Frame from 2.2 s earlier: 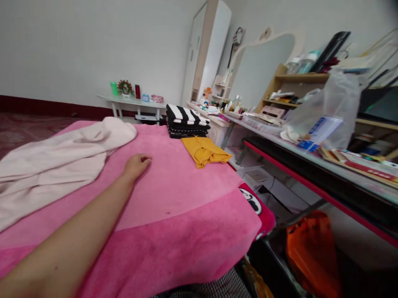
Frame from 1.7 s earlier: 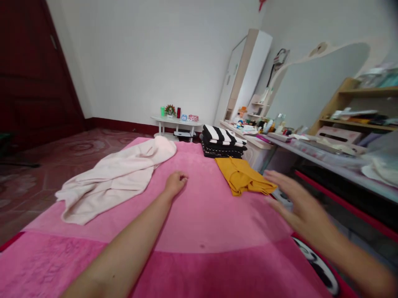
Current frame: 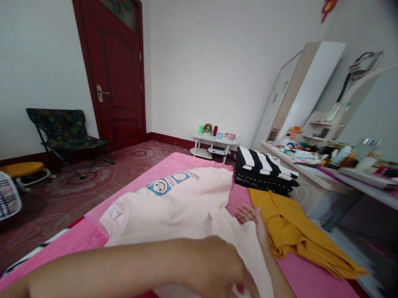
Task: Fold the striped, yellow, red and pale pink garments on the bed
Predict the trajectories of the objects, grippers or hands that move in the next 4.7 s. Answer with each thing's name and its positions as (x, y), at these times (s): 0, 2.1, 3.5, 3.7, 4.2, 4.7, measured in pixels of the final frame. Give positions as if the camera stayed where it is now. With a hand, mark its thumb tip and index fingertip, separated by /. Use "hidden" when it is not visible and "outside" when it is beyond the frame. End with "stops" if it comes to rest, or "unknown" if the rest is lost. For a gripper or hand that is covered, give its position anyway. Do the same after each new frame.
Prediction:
pale pink sweatshirt: (183, 211) (248, 208) hidden (210, 229) (216, 236) (214, 239)
left hand: (237, 282)/(246, 281) (183, 230)/(187, 197) unknown
right hand: (258, 206)/(242, 206) (289, 195)/(293, 182) unknown

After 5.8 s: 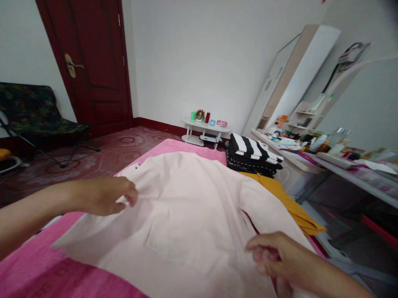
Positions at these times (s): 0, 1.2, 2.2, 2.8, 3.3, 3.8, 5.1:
pale pink sweatshirt: (190, 219) (193, 214) (186, 210) (189, 207) (188, 205) (188, 203) (189, 213)
left hand: (126, 208)/(132, 208) (211, 190)/(208, 179) (163, 158)/(168, 153) (168, 172)/(171, 171) (162, 149)/(163, 142) (135, 168)/(132, 165) unknown
right hand: (260, 263)/(249, 255) (250, 174)/(254, 175) (212, 185)/(214, 178) (212, 184)/(214, 178) (213, 184)/(215, 178) (213, 184)/(215, 178) (219, 184)/(219, 184)

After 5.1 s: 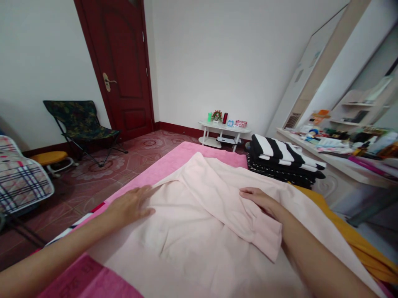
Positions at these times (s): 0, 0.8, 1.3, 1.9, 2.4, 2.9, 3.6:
pale pink sweatshirt: (205, 223) (204, 223) (229, 224) (224, 216) (223, 203) (218, 208) (229, 244)
right hand: (239, 194)/(239, 193) (226, 167)/(226, 166) (248, 166)/(250, 166) (237, 174)/(236, 168) (219, 164)/(222, 165) (216, 170)/(217, 162) (216, 212)/(211, 208)

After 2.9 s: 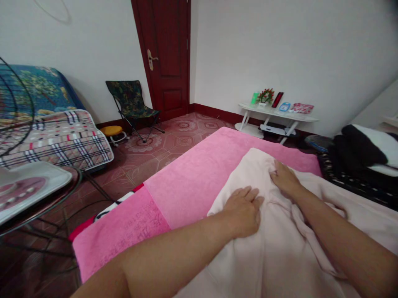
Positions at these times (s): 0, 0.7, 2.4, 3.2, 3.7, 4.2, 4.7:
pale pink sweatshirt: (274, 228) outside outside (304, 280) (306, 281) outside (313, 285)
left hand: (261, 214)/(264, 198) (252, 270)/(263, 245) outside (265, 224)/(265, 206) (265, 225)/(264, 207) (238, 179)/(244, 174) (249, 189)/(249, 182)
right hand: (270, 172)/(272, 161) (281, 244)/(271, 233) outside (347, 245)/(357, 243) outside (284, 286)/(269, 269) (243, 259)/(228, 233)

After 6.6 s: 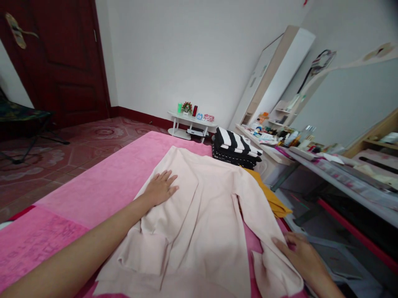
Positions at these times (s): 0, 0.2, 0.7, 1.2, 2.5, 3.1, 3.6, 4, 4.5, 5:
pale pink sweatshirt: (196, 215) (195, 215) (183, 214) (192, 211) (176, 205) (184, 200) (180, 204) (177, 212) (175, 215) (172, 210)
left hand: (177, 187)/(177, 177) (177, 187)/(177, 178) (159, 167)/(158, 160) (180, 189)/(180, 171) (177, 152)/(179, 151) (204, 183)/(197, 171) (199, 178)/(191, 168) (194, 178)/(193, 171) (183, 198)/(188, 187) (181, 196)/(186, 191)

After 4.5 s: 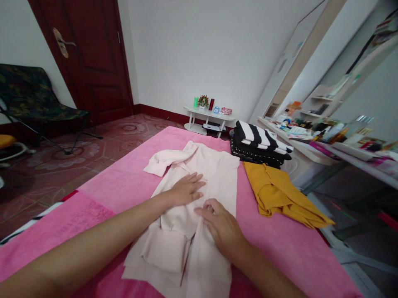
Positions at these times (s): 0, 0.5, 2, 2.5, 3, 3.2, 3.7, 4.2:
pale pink sweatshirt: (193, 211) (191, 206) (195, 196) (195, 194) (192, 198) (189, 198) (189, 201) (199, 199)
left hand: (201, 195)/(205, 183) (199, 192)/(204, 188) (181, 163)/(183, 162) (179, 162)/(181, 156) (179, 166)/(180, 159) (179, 170)/(183, 165) (165, 154)/(162, 156) (204, 239)/(212, 233)
right hand: (208, 220)/(196, 214) (194, 227)/(193, 231) (224, 155)/(225, 151) (217, 155)/(220, 151) (205, 175)/(210, 167) (204, 185)/(209, 173) (206, 184)/(210, 173) unknown

